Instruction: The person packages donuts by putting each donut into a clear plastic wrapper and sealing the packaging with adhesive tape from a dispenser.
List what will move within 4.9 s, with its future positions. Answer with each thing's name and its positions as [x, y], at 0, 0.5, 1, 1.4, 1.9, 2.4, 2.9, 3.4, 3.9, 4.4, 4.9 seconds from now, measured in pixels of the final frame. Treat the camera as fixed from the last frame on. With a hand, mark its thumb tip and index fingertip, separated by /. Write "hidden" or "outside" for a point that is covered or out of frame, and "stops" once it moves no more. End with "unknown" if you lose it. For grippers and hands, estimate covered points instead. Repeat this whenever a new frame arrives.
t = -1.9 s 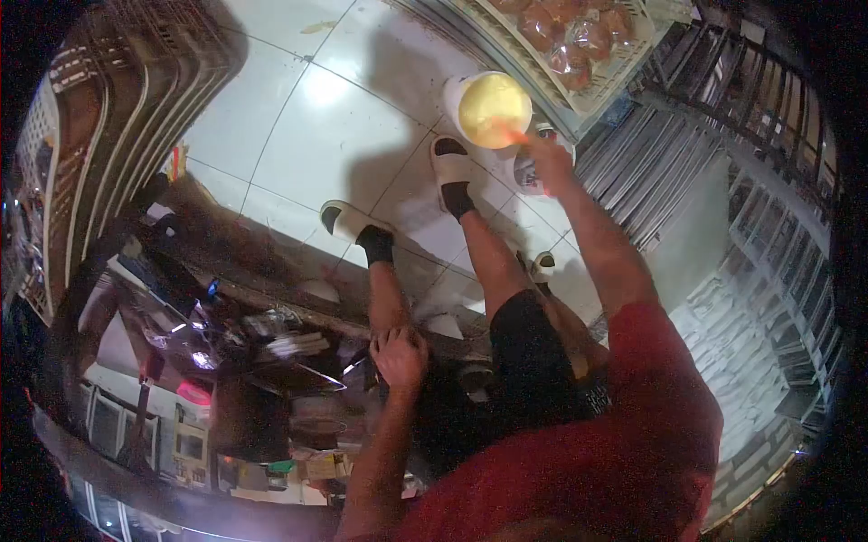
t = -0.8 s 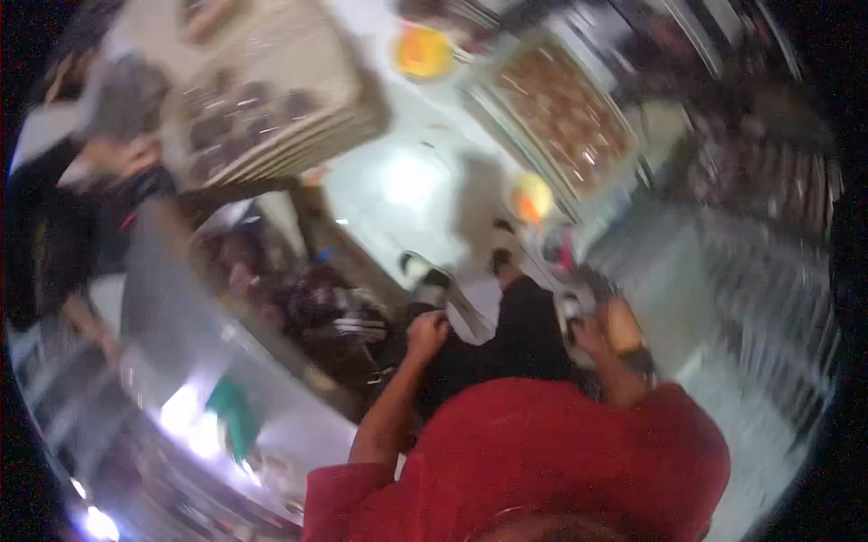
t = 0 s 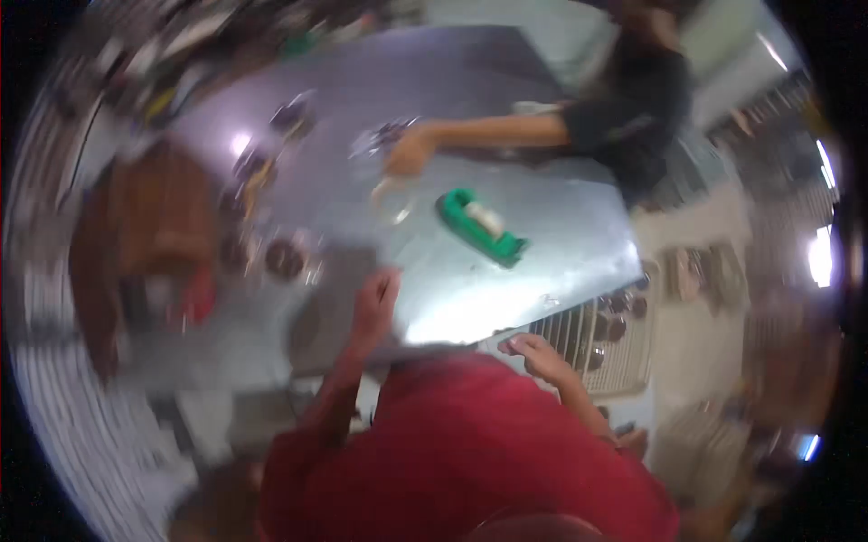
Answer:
chocolate donut in clear wrapper: [285, 257] [285, 257] [287, 258] [407, 243] [546, 304] [523, 263] [480, 299] [519, 323] [465, 296] [454, 314] [451, 319]
left hand: [395, 281]/[396, 273] [307, 283]/[298, 267] [298, 255]/[292, 246] [398, 228]/[389, 230] [554, 255]/[558, 210] [511, 224]/[510, 222] [456, 267]/[448, 266] [512, 328]/[508, 323] [459, 299]/[458, 295] [446, 338]/[447, 337] [435, 331]/[437, 329]
right hand: [517, 339]/[509, 343] [565, 323]/[566, 325] [511, 307]/[503, 298] [501, 279]/[494, 241] [573, 304]/[569, 263] [540, 277]/[562, 242] [522, 300]/[523, 281] [523, 319]/[516, 304] [488, 303]/[489, 296] [498, 236]/[501, 243] [533, 259]/[539, 265]

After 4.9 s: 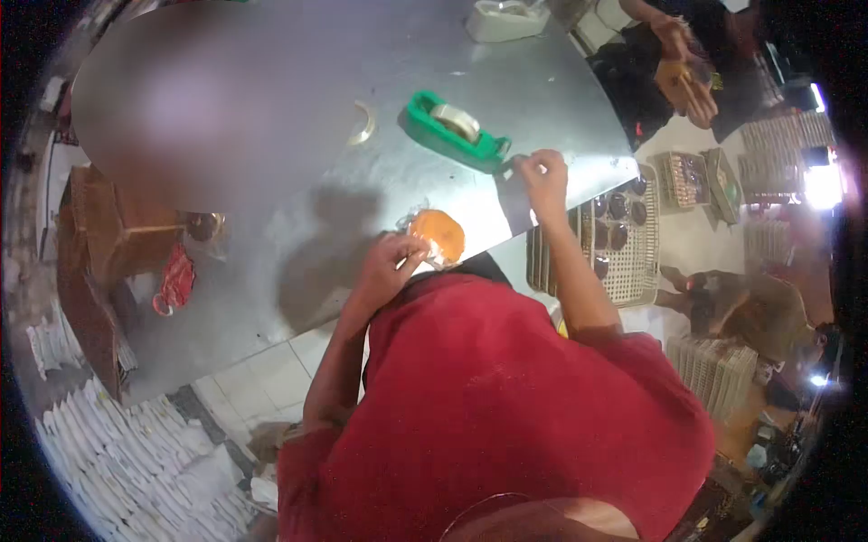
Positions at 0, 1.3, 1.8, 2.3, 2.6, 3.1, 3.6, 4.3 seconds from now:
chocolate donut in clear wrapper: [435, 237] [623, 294] [591, 298] [588, 293] hidden hidden hidden hidden
chocolate donut in clear wrapper: [203, 225] [203, 225] [203, 225] [203, 225] [203, 225] [212, 231] [386, 248] [387, 250]
left hand: [418, 253]/[420, 251] [609, 250]/[608, 238] [524, 264]/[515, 255] [363, 339]/[359, 336] [244, 309]/[228, 310] [195, 217]/[189, 206] [269, 248]/[239, 180] [380, 296]/[351, 217]
right hand: [518, 159]/[526, 166] [632, 302]/[632, 298] [599, 278]/[603, 278] [596, 278]/[596, 276] [597, 254]/[606, 248] [527, 222]/[528, 206] [382, 252]/[384, 191] [393, 302]/[393, 167]

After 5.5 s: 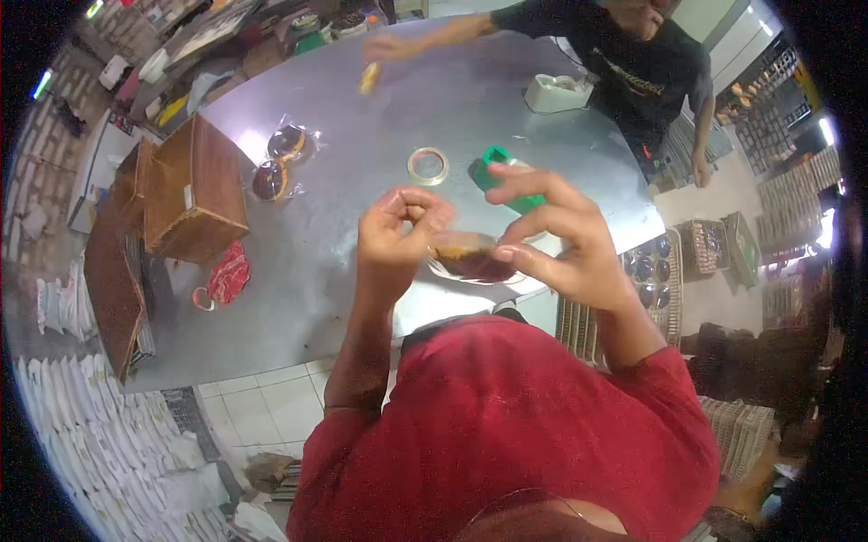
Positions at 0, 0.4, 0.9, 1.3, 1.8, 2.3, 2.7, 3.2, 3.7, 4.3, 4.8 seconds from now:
chocolate donut in clear wrapper: [472, 256] [484, 253] [482, 241] [465, 265] [466, 269] [463, 273] [470, 271] [522, 289] [651, 315] [640, 323] [640, 323]
left hand: [443, 219]/[436, 209] [487, 243]/[483, 236] [483, 226]/[483, 217] [453, 265]/[451, 256] [457, 268]/[451, 254] [457, 268]/[454, 252] [459, 268]/[456, 252] [532, 278]/[534, 239] [615, 258]/[611, 239] [537, 272]/[524, 264] [395, 295]/[384, 292]
right hand: [502, 251]/[512, 239] [507, 229]/[509, 192] [497, 239]/[499, 225] [552, 187]/[557, 188] [553, 193]/[561, 202] [542, 227]/[546, 236] [473, 265]/[479, 274] [526, 247]/[503, 250] [680, 319]/[663, 300] [650, 332]/[644, 332] [615, 298]/[620, 301]

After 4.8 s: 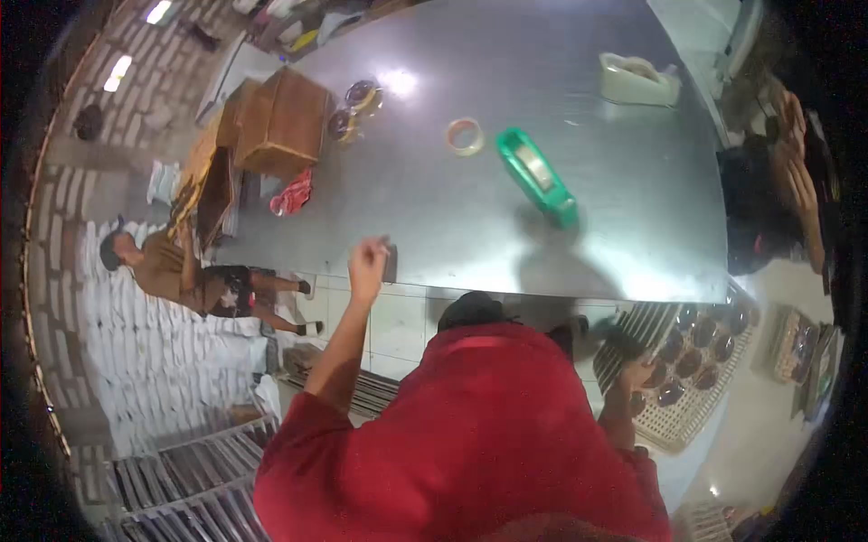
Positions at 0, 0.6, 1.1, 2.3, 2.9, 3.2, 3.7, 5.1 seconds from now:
chocolate donut in clear wrapper: [342, 126] [339, 122] [425, 113] [533, 241] [531, 213] [498, 208] [475, 254] [486, 260]
chocolate donut in clear wrapper: [364, 96] [364, 96] [440, 80] [541, 74] [541, 74] [541, 74] [541, 74] hidden
left hand: [383, 245]/[379, 240] [346, 120]/[351, 104] [413, 74]/[416, 70] [485, 175]/[494, 153] [474, 157]/[484, 114] [461, 158]/[457, 150] [446, 195]/[450, 181] [458, 266]/[462, 264]
right hand: [649, 351]/[657, 358] [575, 373]/[599, 376] [561, 393]/[580, 393] [568, 246]/[602, 222] [545, 196]/[554, 196] [529, 205]/[549, 194] [441, 229]/[456, 224] [547, 184]/[555, 194]

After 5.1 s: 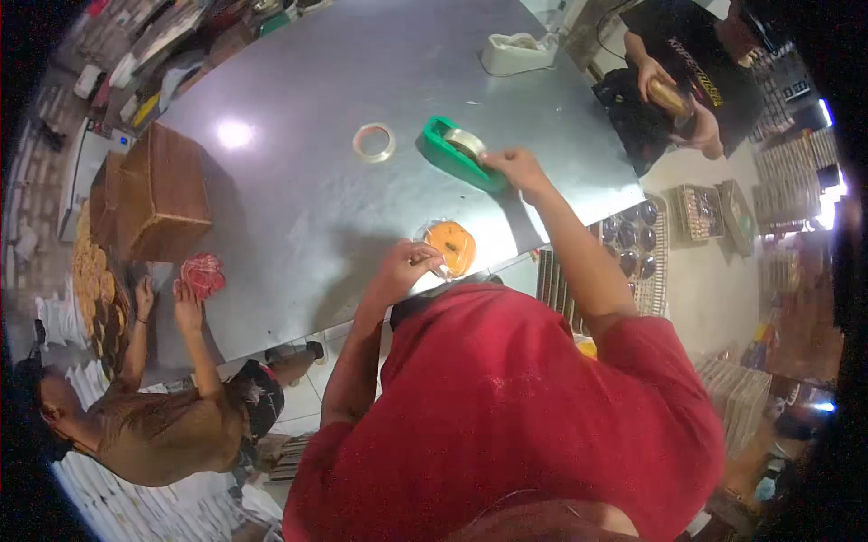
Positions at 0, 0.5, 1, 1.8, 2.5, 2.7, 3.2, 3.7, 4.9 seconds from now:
chocolate donut in clear wrapper: [448, 249] [447, 251] [448, 249] [607, 311] [645, 306] stops
left hand: [436, 262]/[436, 259] [433, 260]/[434, 259] [428, 250]/[430, 233] [561, 240]/[561, 225] [554, 258]/[546, 249] [559, 263]/[553, 256] [559, 259]/[558, 252] [543, 279]/[543, 275] [332, 210]/[335, 206]
right hand: [485, 158]/[490, 165] [523, 172]/[534, 176] [444, 246]/[451, 242] [644, 319]/[632, 301] [635, 320]/[643, 324] [632, 312]/[640, 317] [648, 303]/[645, 311] [581, 289]/[592, 285] [536, 360]/[536, 360]

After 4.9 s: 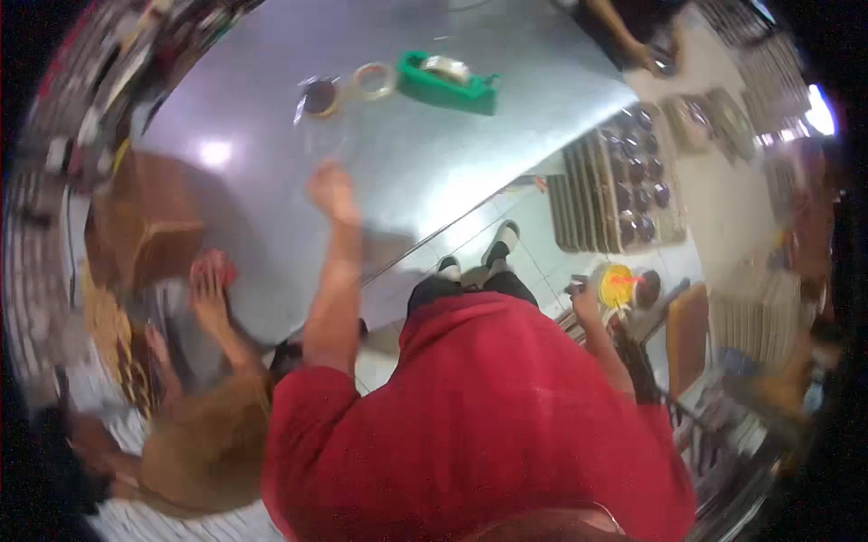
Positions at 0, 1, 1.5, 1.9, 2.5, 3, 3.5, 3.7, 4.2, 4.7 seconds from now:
chocolate donut in clear wrapper: [320, 98] [320, 98] [320, 98] [320, 98] [325, 101] [324, 226] [337, 218] [338, 206] [404, 208] [522, 190]
left hand: [326, 172]/[328, 166] [632, 216]/[641, 184] [705, 185]/[708, 144] [622, 231]/[626, 179] [316, 262]/[314, 240] [285, 235]/[275, 213] [248, 220]/[205, 178] [239, 210]/[215, 161] [392, 208]/[391, 166] [548, 148]/[526, 145]
right hand: [570, 280]/[570, 281] [668, 251]/[684, 265] [799, 296]/[801, 279] [761, 249]/[753, 244] [316, 116]/[301, 98] [262, 202]/[249, 172] [298, 225]/[293, 188] [297, 216]/[298, 162] [423, 156]/[419, 118] [643, 204]/[658, 213]

